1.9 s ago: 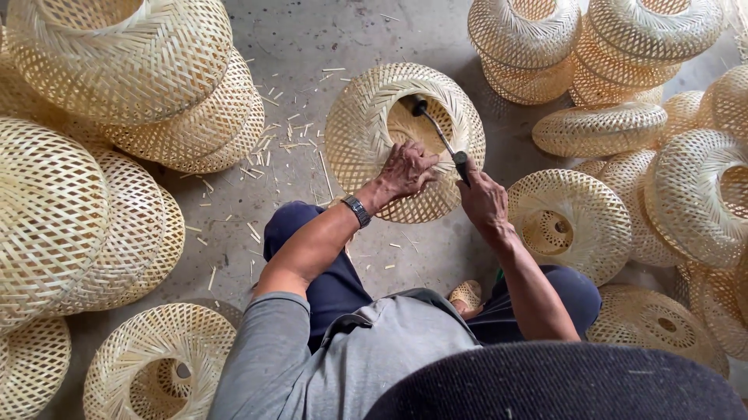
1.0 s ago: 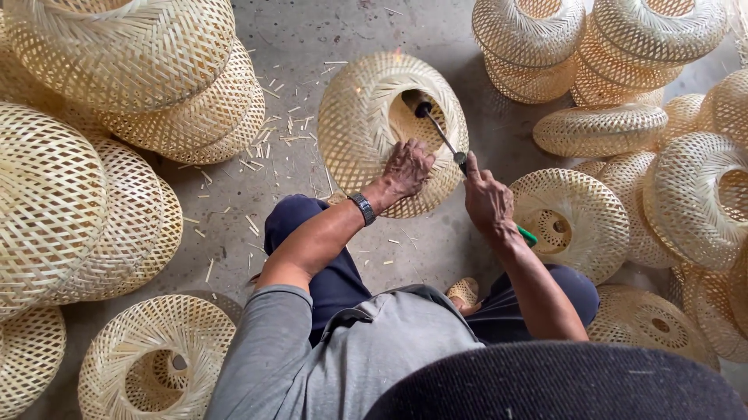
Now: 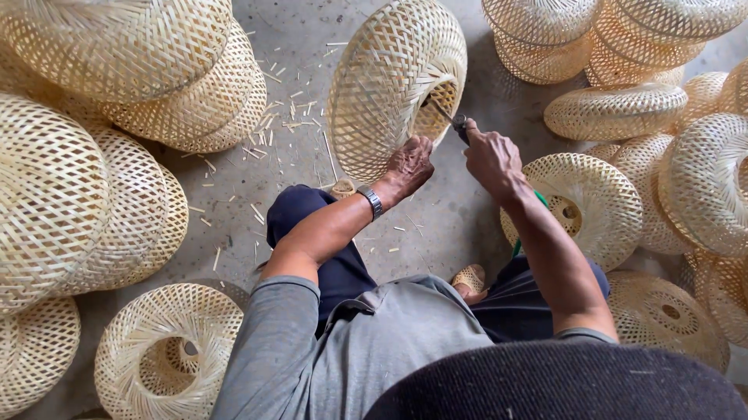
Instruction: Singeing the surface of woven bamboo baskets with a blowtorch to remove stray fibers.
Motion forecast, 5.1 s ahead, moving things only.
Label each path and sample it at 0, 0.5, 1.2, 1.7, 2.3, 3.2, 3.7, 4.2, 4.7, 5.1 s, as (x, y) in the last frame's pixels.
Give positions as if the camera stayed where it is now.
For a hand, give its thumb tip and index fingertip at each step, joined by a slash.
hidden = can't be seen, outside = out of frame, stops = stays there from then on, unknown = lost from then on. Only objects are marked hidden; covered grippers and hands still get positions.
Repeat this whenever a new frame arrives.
woven bamboo basket: (395, 91) (429, 95) (433, 90) (387, 98) (351, 61) (332, 56) (339, 69) (339, 51) (330, 55) (343, 83)
gas blowtorch with green hose: (450, 118) (456, 128) (493, 122) (546, 106) (498, 134) (482, 141) (491, 133) (493, 131) (497, 135) (490, 135)
left hand: (420, 162)/(417, 154) (433, 167)/(438, 157) (428, 162)/(445, 153) (395, 70)/(393, 85) (315, 41)/(332, 36) (296, 36)/(307, 29) (293, 40)/(315, 35) (308, 40)/(323, 38) (306, 42)/(315, 33) (309, 45)/(319, 41)
right hand: (467, 152)/(470, 124) (470, 166)/(475, 135) (517, 180)/(523, 150) (561, 171)/(564, 155) (523, 189)/(534, 160) (502, 194)/(502, 182) (510, 189)/(512, 170) (512, 190)/(513, 174) (511, 189)/(513, 170) (511, 189)/(513, 168)

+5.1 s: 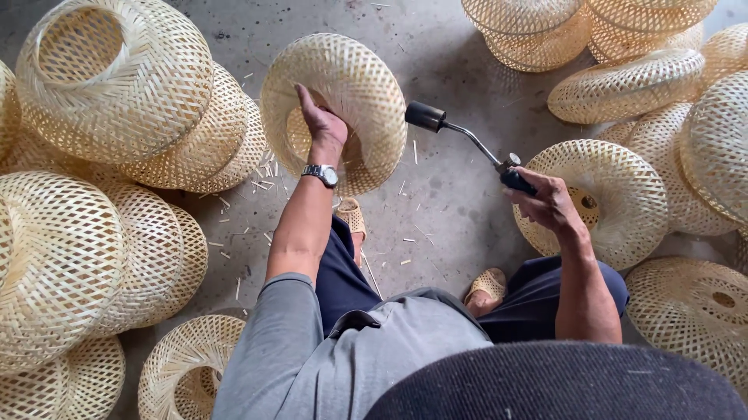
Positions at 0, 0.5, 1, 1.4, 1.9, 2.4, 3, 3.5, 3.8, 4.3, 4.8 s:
woven bamboo basket: (333, 113) (334, 92) (333, 85) (329, 63) (314, 87) (330, 86) (329, 73) (339, 88) (343, 85) (346, 107) (347, 91)
gas blowtorch with green hose: (478, 142) (484, 137) (493, 119) (504, 121) (497, 128) (497, 121) (507, 115) (486, 133) (490, 128) (506, 121) (501, 122)
left hand: (294, 85)/(307, 78) (335, 84)/(329, 92) (321, 80)/(320, 78) (346, 90)/(334, 81) (340, 86)/(341, 82) (329, 82)/(332, 87) (367, 101)/(352, 85) (348, 85)/(344, 94) (345, 84)/(338, 75) (361, 95)/(352, 96) (357, 126)/(359, 103)
right hand: (507, 194)/(508, 171) (510, 191)/(511, 171) (519, 179)/(522, 154) (527, 180)/(528, 162) (527, 183)/(529, 176) (519, 180)/(523, 160) (527, 179)/(533, 155) (516, 187)/(518, 166) (522, 187)/(523, 168) (526, 182)/(531, 164) (538, 183)/(542, 157)

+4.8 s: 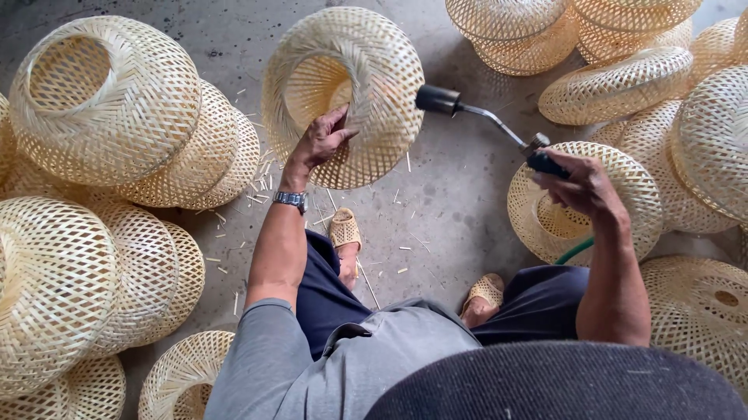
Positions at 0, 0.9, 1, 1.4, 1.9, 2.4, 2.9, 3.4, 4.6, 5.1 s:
woven bamboo basket: (342, 97) (387, 103) (386, 109) (392, 112) (368, 81) (354, 69) (342, 57) (327, 42) (342, 63) (328, 49)
gas blowtorch with green hose: (496, 120) (503, 71) (525, 65) (579, 84) (580, 65) (567, 63) (558, 73) (537, 120) (529, 58) (514, 108)
left hand: (354, 130)/(356, 108) (400, 170)/(420, 151) (400, 166)/(420, 144) (326, 103)/(346, 87) (284, 98)/(314, 92) (267, 96)/(300, 85) (256, 81)/(288, 64) (258, 88)/(285, 67) (265, 86)/(287, 66) (260, 84)/(274, 63)
right hand: (535, 180)/(539, 154) (554, 126)/(559, 91) (569, 129)/(569, 98) (627, 156)/(631, 132) (622, 139)/(620, 122) (610, 136)/(612, 110) (599, 142)/(606, 110) (584, 178)/(584, 149) (579, 123)/(582, 92) (555, 175)/(559, 151)

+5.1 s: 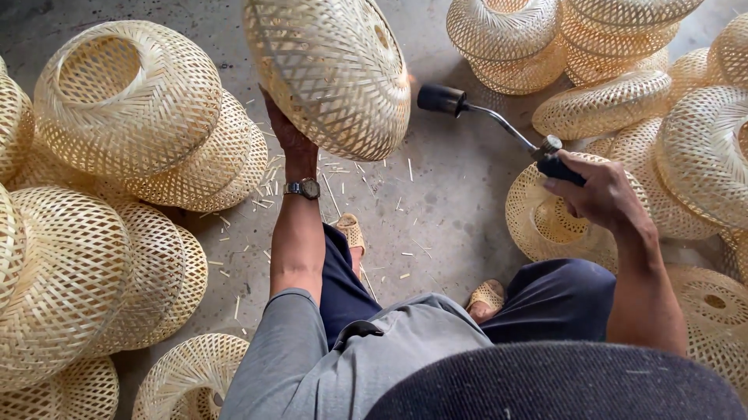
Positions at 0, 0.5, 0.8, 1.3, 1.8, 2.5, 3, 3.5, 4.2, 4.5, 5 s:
woven bamboo basket: (328, 66) (337, 73) (345, 77) (336, 76) (355, 80) (386, 114) (394, 121) (378, 96) (353, 79) (352, 82) (342, 75)
gas blowtorch with green hose: (505, 123) (487, 117) (487, 100) (482, 136) (492, 131) (559, 58) (594, 73) (589, 79) (557, 85) (519, 104) (529, 143)
left hand: (262, 97)/(276, 78) (281, 89)/(294, 72) (296, 90)/(296, 72) (299, 89)/(291, 72) (305, 92)/(305, 74) (324, 107)/(339, 94) (316, 112)/(336, 110) (312, 91)/(337, 85) (283, 137)/(309, 123) (269, 143)/(295, 125) (281, 86)/(305, 67)
right hand: (545, 186)/(548, 163) (536, 177)/(536, 142) (536, 163)/(535, 129) (523, 194)/(525, 159) (544, 184)/(545, 149) (616, 116)/(623, 80) (657, 135)/(650, 110) (651, 144)/(647, 122) (609, 150)/(612, 117) (583, 156)/(576, 122) (590, 190)/(587, 156)

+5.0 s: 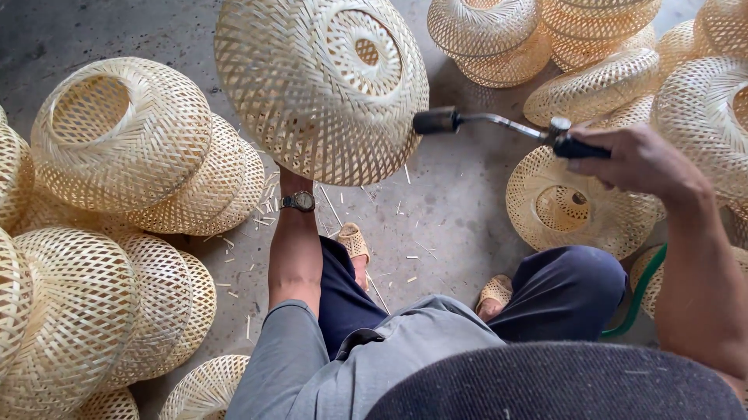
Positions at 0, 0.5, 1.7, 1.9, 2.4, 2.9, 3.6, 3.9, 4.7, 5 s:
woven bamboo basket: (321, 82) (315, 78) (325, 91) (349, 102) (376, 114) (369, 104) (369, 104) (349, 103) (348, 98) (343, 97)
gas blowtorch with green hose: (511, 125) (489, 121) (530, 122) (550, 114) (535, 77) (563, 85) (514, 75) (482, 117) (502, 100) (520, 136)
left hand: (262, 100)/(284, 79) (255, 117)/(271, 93) (269, 111)/(291, 96) (279, 116)/(301, 103) (303, 112)/(323, 106) (296, 124)/(320, 119) (299, 116)/(318, 111) (284, 116)/(307, 105) (279, 124)/(303, 113) (276, 128)/(297, 116)
right hand: (576, 164)/(570, 130) (544, 175)/(541, 143) (576, 171)/(568, 154) (596, 159)/(589, 144) (602, 126)/(587, 107) (607, 133)/(608, 140) (566, 127)/(555, 109) (552, 163)/(543, 129) (560, 150)/(552, 120) (575, 182)/(564, 155)

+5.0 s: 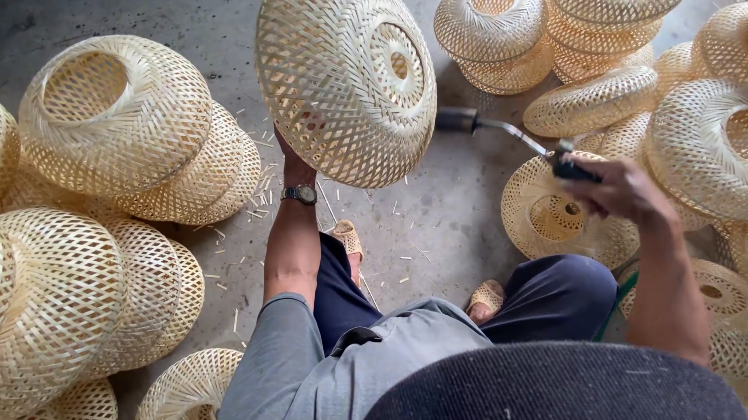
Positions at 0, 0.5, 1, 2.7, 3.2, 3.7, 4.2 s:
woven bamboo basket: (346, 87) (380, 100) (359, 98) hidden hidden (44, 133) (44, 133)
gas blowtorch with green hose: (520, 135) (560, 86) (490, 143) hidden hidden (515, 126) (478, 112)
left hand: (276, 114)/(298, 105) (302, 108)/(324, 105) (296, 97)/(312, 82) unknown
right hand: (570, 183)/(561, 156) (594, 135)/(589, 136) (555, 182)/(546, 149) unknown

